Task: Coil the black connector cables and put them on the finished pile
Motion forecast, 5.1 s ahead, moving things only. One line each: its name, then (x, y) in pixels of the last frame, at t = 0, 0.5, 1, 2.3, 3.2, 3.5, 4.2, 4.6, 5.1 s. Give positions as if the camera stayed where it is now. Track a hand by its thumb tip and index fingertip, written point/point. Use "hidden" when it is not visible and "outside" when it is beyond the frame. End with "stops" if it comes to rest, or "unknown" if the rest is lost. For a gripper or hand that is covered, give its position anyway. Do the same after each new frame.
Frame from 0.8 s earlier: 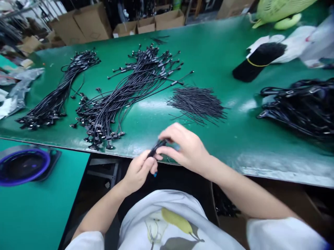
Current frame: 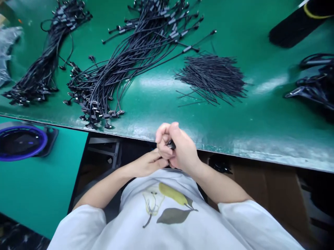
black connector cable: (170, 147) (166, 142) (153, 122) (188, 133) (175, 147) (174, 145) (165, 123) (168, 124) (159, 124)
black twist tie: hidden hidden hidden hidden hidden hidden (251, 75) (163, 121) (152, 121)
left hand: (170, 160)/(175, 164) (164, 136)/(166, 147) (150, 120)/(162, 122) (178, 141)/(171, 151) (179, 141)/(173, 148) (176, 147)/(172, 154) (169, 123)/(169, 130) (168, 127)/(172, 121) (161, 127)/(162, 132)
right hand: (170, 119)/(157, 139) (181, 113)/(163, 116) (156, 145)/(162, 124) (184, 144)/(172, 136) (180, 148)/(181, 147) (182, 144)/(183, 147) (260, 71)/(255, 74) (178, 124)/(176, 129) (167, 135)/(158, 132)

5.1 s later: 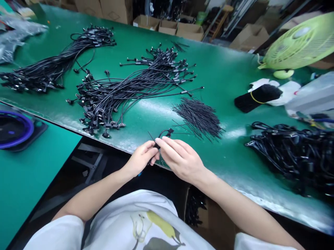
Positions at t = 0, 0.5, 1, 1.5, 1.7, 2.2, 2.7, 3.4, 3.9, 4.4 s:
black connector cable: (158, 144) (159, 153) (155, 162) (152, 138) (154, 141) (149, 157) (150, 155) (174, 146) hidden hidden
left hand: (159, 147)/(159, 151) (157, 153)/(159, 158) (161, 161)/(159, 164) (150, 136)/(160, 135) (146, 132)/(158, 140) (141, 134)/(158, 145) (151, 146)/(156, 148) (175, 149)/(176, 148) unknown
right hand: (165, 155)/(156, 150) (161, 157)/(160, 156) (164, 166)/(156, 157) (156, 141)/(158, 146) (157, 146)/(154, 147) (155, 156)/(151, 156) (157, 151)/(155, 154) (172, 147)/(167, 145) unknown

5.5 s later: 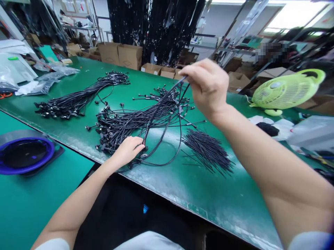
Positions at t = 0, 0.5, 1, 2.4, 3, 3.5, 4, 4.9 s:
black connector cable: (175, 87) (211, 90) (144, 148) (156, 147) (174, 169) (175, 176) (179, 181) (184, 189)
left hand: (142, 143)/(144, 143) (170, 168)/(173, 172) (144, 157)/(153, 165) (144, 150)/(149, 147) (170, 169)/(170, 183) (167, 174)/(167, 184) (176, 184)/(171, 196) (182, 189)/(178, 198)
right hand: (188, 73)/(177, 75) (241, 33)/(213, 39) (213, 187)/(206, 186) (208, 174)/(205, 173) (183, 164)/(178, 166) (181, 171)/(177, 178) (192, 171)/(181, 172) (199, 173)/(186, 173)

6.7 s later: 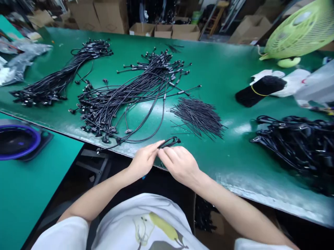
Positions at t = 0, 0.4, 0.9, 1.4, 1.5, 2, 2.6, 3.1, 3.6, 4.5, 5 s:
black connector cable: (164, 146) (157, 157) (158, 156) (156, 152) (159, 146) (156, 146) (150, 148) (161, 151) (177, 151) hidden hidden
black connector cable: (153, 106) (153, 106) (153, 106) (153, 106) (153, 106) (153, 106) (153, 106) (153, 106) (153, 106) (153, 106) (140, 116)
left hand: (157, 148)/(164, 143) (157, 160)/(156, 165) (158, 159)/(163, 151) (149, 148)/(162, 159) (151, 148)/(161, 160) (155, 157)/(151, 150) (152, 147)/(155, 146) (159, 154)/(160, 144) (172, 159)/(165, 164) (132, 145)/(132, 137) (113, 137)/(118, 133)
right hand: (163, 155)/(159, 156) (157, 166)/(155, 162) (161, 156)/(164, 160) (162, 146)/(160, 151) (163, 147)/(161, 150) (160, 147)/(159, 154) (167, 144)/(163, 138) (165, 133)/(159, 131) (204, 150)/(179, 136) (315, 120)/outside (153, 115)/(152, 113)

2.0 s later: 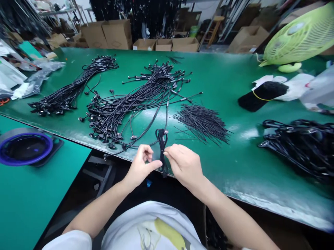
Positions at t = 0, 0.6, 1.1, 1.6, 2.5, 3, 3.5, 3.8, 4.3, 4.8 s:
black connector cable: (162, 151) (156, 153) (167, 156) (183, 156) hidden hidden hidden hidden hidden hidden
black connector cable: (157, 112) (157, 112) (157, 112) (157, 112) (157, 112) (145, 123) (143, 133) (158, 146) (143, 161) (150, 156)
left hand: (162, 161)/(158, 155) (159, 152)/(161, 151) (165, 159)/(166, 150) (178, 165)/(172, 170) (139, 150)/(139, 142) (122, 142)/(126, 138) (126, 143)/(129, 145) (138, 158)/(145, 166) (137, 151)/(145, 150) (143, 156)/(146, 168)
right hand: (166, 152)/(166, 159) (173, 149)/(169, 143) (171, 139)/(165, 136) (210, 154)/(184, 142) (324, 126)/outside (159, 122)/(157, 120) unknown

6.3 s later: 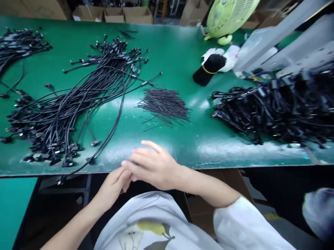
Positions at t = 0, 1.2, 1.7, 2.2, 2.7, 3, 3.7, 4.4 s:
black connector cable: (130, 174) (133, 157) (136, 158) (140, 158) (128, 146) (135, 143) (129, 148) (166, 140)
black twist tie: hidden (186, 111) hidden hidden hidden (136, 147) hidden hidden
left hand: (133, 168)/(132, 182) (133, 160)/(137, 165) (128, 163)/(137, 156) (138, 169)/(141, 168) (112, 149)/(128, 142) (126, 170)/(137, 172) (128, 154)/(132, 140) (151, 168)/(156, 160)
right hand: (135, 173)/(127, 169) (186, 115)/(182, 117) (133, 172)/(127, 169) (133, 176)/(139, 170) (129, 159)/(128, 161) (137, 152)/(139, 158) (132, 148)/(133, 156) (168, 134)/(161, 139)

